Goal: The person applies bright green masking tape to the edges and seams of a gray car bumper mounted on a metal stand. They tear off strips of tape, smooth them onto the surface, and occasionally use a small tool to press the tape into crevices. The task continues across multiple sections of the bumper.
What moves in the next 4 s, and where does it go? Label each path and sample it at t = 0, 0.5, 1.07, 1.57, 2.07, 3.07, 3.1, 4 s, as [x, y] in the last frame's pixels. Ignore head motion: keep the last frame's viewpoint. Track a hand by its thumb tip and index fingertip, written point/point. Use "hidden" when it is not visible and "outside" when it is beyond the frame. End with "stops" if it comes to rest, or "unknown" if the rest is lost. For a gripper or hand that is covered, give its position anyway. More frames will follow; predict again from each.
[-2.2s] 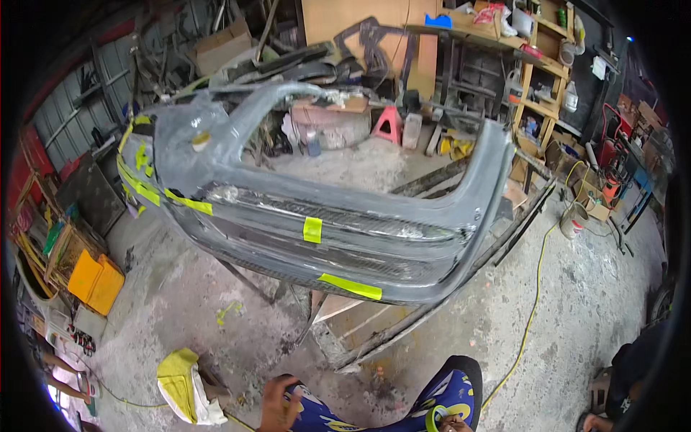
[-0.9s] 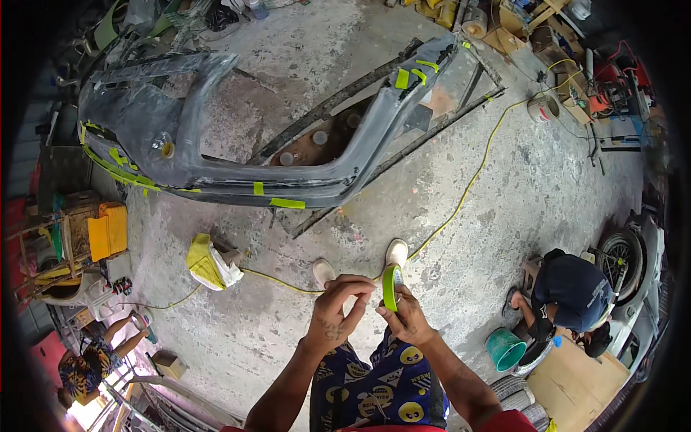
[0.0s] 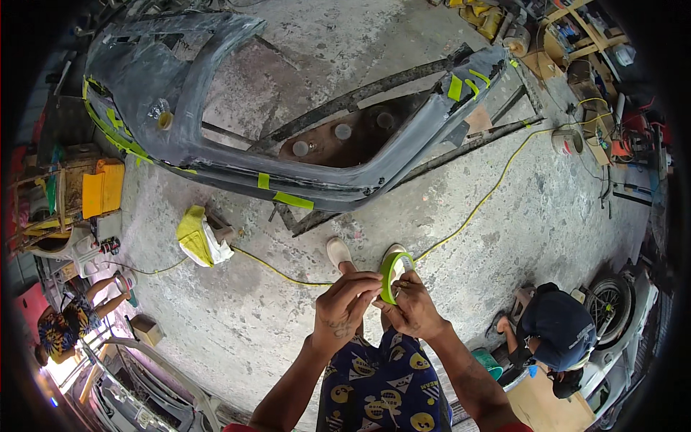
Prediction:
green masking tape roll: [396, 276] [393, 269] [407, 270] [404, 271] [399, 264] [395, 311] [396, 314] [381, 252]
strip of green tape: hidden hidden hidden hidden [380, 269] [368, 332] [367, 337] [366, 213]
left hand: [375, 292]/[378, 280] [367, 281]/[368, 262] [381, 284]/[385, 270] [375, 283]/[377, 276] [371, 271]/[371, 265] [338, 328]/[335, 321] [337, 336]/[335, 329] [351, 214]/[346, 212]
right hand: [380, 304]/[385, 300] [377, 299]/[382, 291] [393, 298]/[400, 293] [390, 298]/[396, 294] [389, 291]/[395, 285] [387, 340]/[401, 331] [387, 348]/[400, 336] [380, 230]/[382, 210]

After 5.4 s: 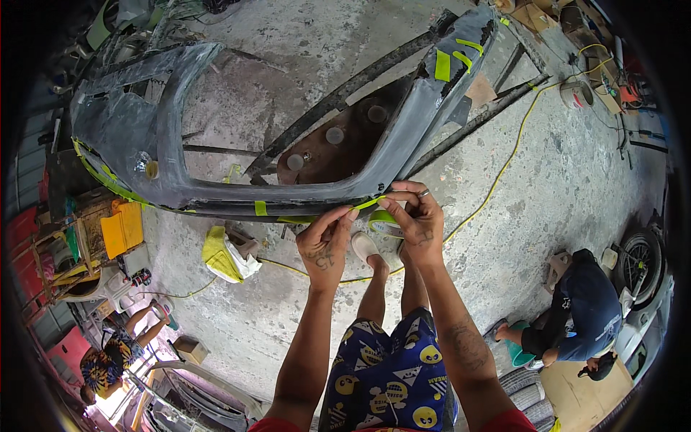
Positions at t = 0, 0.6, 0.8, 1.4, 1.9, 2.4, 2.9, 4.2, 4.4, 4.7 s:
right hand: [386, 203]/[392, 186] [387, 206]/[396, 198] [388, 208]/[397, 201] [388, 206]/[397, 201] [393, 195]/[401, 193] [379, 208]/[385, 201] stops

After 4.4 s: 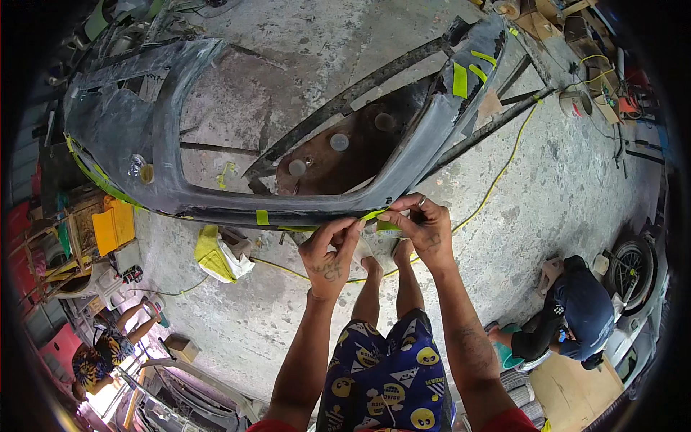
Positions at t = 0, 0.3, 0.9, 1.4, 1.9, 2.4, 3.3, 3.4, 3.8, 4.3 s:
green masking tape roll: [389, 229] [390, 228] [403, 219] [409, 223] [407, 223] [393, 244] [383, 251] [379, 252] [385, 249] [396, 234]
right hand: [387, 218]/[390, 207] [388, 214]/[390, 208] [394, 209]/[399, 203] [394, 212]/[407, 209] [395, 212]/[405, 207] [377, 232]/[380, 227] [371, 233]/[371, 229] [370, 231]/[369, 228] [374, 230]/[374, 226] [386, 219]/[389, 213]

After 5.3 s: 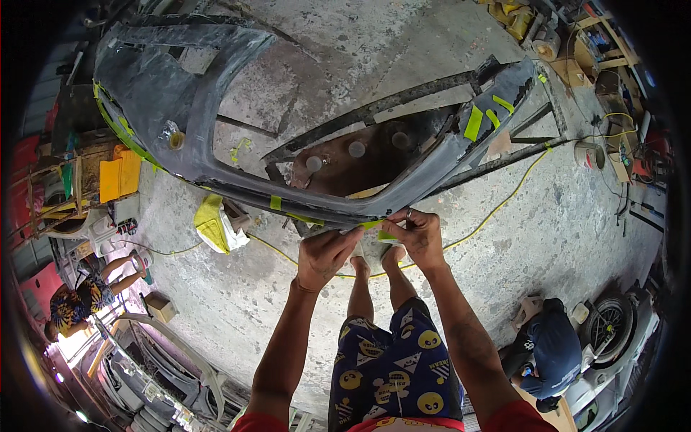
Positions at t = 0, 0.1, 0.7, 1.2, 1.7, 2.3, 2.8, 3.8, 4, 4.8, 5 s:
green masking tape roll: [389, 237] [390, 237] [436, 281] [383, 338] [356, 389] [427, 400] [388, 407] [198, 387] [170, 425] hidden outside
thin metal blade tool: hidden [343, 233] [299, 258] [186, 257] [249, 232] [310, 211] [263, 238] [164, 321] [170, 365] [151, 263] [123, 232]
left hand: [353, 238]/[357, 230] [354, 242]/[359, 230] [304, 280]/[303, 262] [203, 271]/[204, 262] [256, 240]/[258, 232] [310, 220]/[309, 222] [261, 271]/[261, 272] [163, 362]/[186, 361] [163, 390]/[186, 393] [143, 305]/[160, 304] [122, 258]/[135, 252]
right hand: [384, 226]/[388, 221] [384, 225]/[388, 220] [435, 254]/[438, 256] [387, 323]/[384, 309] [353, 371]/[342, 367] [402, 384]/[402, 382] [409, 337]/[429, 328] [239, 401]/[198, 395] [176, 424]/[156, 414] unknown

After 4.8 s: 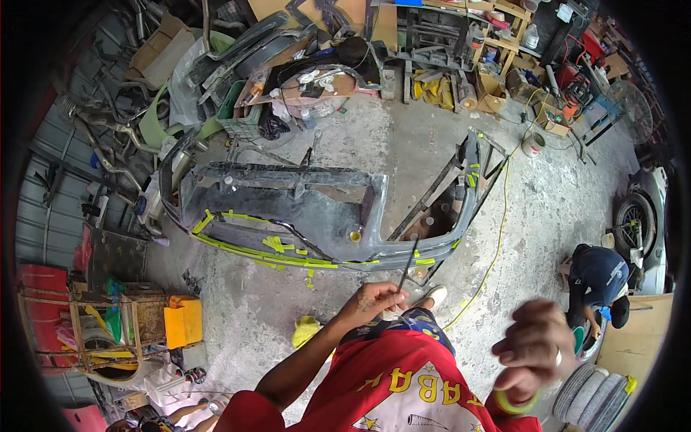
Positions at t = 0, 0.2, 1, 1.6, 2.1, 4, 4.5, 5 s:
green masking tape roll: [515, 401] [479, 340] [398, 299] [392, 298] [470, 342] [491, 302] stops
thin metal blade tool: [408, 266] [371, 270] [299, 279] [305, 274] [370, 239] [447, 244] stops
small clear cup of yellow liquid: [354, 234] [354, 234] [354, 234] [359, 237] [448, 269] [472, 247] [460, 257] [455, 260]
left hand: [401, 299]/[405, 300] [373, 285]/[378, 281] [311, 311]/[312, 308] [313, 305]/[313, 303] [371, 246]/[371, 246] [434, 239]/[436, 241] stops
right hand: [504, 367]/[501, 338] [414, 264]/[421, 250] [351, 252]/[371, 229] [354, 247]/[365, 236] [439, 279]/[448, 265] [463, 259]/[468, 247] [454, 272]/[456, 257] [447, 275]/[451, 258]

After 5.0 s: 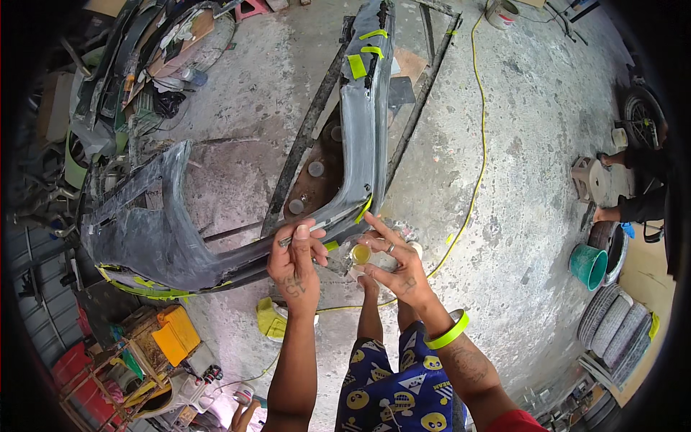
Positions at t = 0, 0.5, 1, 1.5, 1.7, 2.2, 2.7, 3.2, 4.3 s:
thin metal blade tool: [322, 226] [326, 228] [331, 221] [331, 220] [330, 221] [326, 225] [316, 231] [332, 241] [317, 217]
small clear cup of yellow liquid: [361, 254] [358, 253] [359, 252] [359, 252] [358, 251] [356, 251] [366, 250] [384, 233] [368, 248]
left hand: [299, 228]/[306, 222] [306, 234]/[312, 226] [315, 235]/[319, 226] [314, 233]/[319, 225] [310, 235]/[314, 226] [302, 235]/[307, 227] [275, 238]/[288, 231] [302, 238]/[313, 236] [290, 220]/[301, 217]
right hand: [361, 273]/[360, 240] [360, 272]/[357, 240] [364, 269]/[358, 240] [361, 270]/[358, 240] [361, 270]/[358, 240] [358, 268]/[356, 239] [366, 267]/[366, 237] [376, 246]/[385, 219] [367, 263]/[368, 237]

